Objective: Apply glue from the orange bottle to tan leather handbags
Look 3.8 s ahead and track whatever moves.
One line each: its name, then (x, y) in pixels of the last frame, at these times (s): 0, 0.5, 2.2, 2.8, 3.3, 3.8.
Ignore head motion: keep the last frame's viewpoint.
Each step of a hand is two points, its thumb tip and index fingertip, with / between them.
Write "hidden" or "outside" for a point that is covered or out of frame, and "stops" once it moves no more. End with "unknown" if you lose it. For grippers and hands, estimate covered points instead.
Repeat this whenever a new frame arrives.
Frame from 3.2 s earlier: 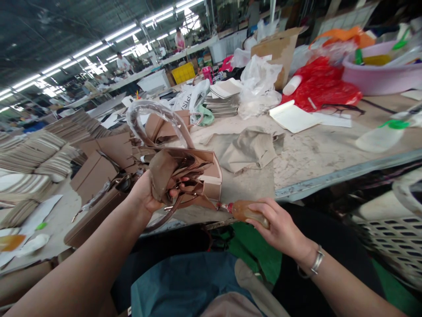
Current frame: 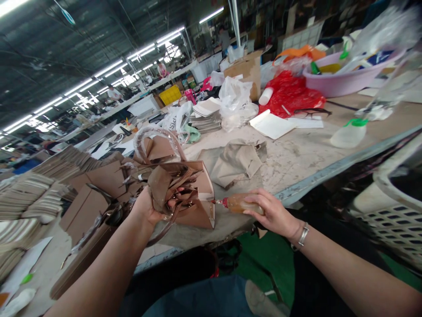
orange glue bottle: (240, 204) (238, 198) (244, 177) stops
right hand: (245, 209)/(245, 201) (244, 206)/(243, 199) (247, 183)/(250, 174) (245, 181)/(248, 171) stops

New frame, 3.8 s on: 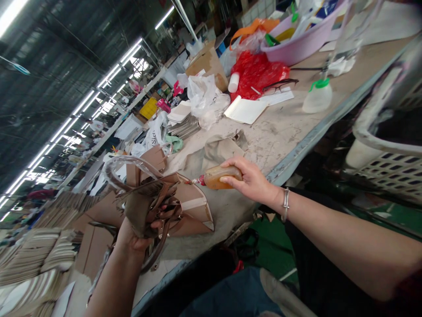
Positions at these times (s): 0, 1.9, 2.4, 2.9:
orange glue bottle: (220, 177) (221, 181) (222, 184) (224, 185)
right hand: (221, 178)/(223, 169) (223, 182)/(223, 174) (224, 184)/(224, 177) (226, 188)/(225, 180)

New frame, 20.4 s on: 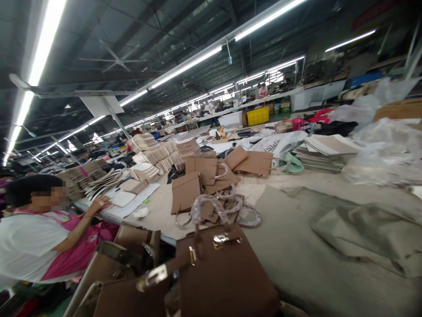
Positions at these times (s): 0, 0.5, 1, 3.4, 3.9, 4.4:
tan leather handbag: hidden (307, 284) (299, 275) (291, 272) (288, 281) hidden

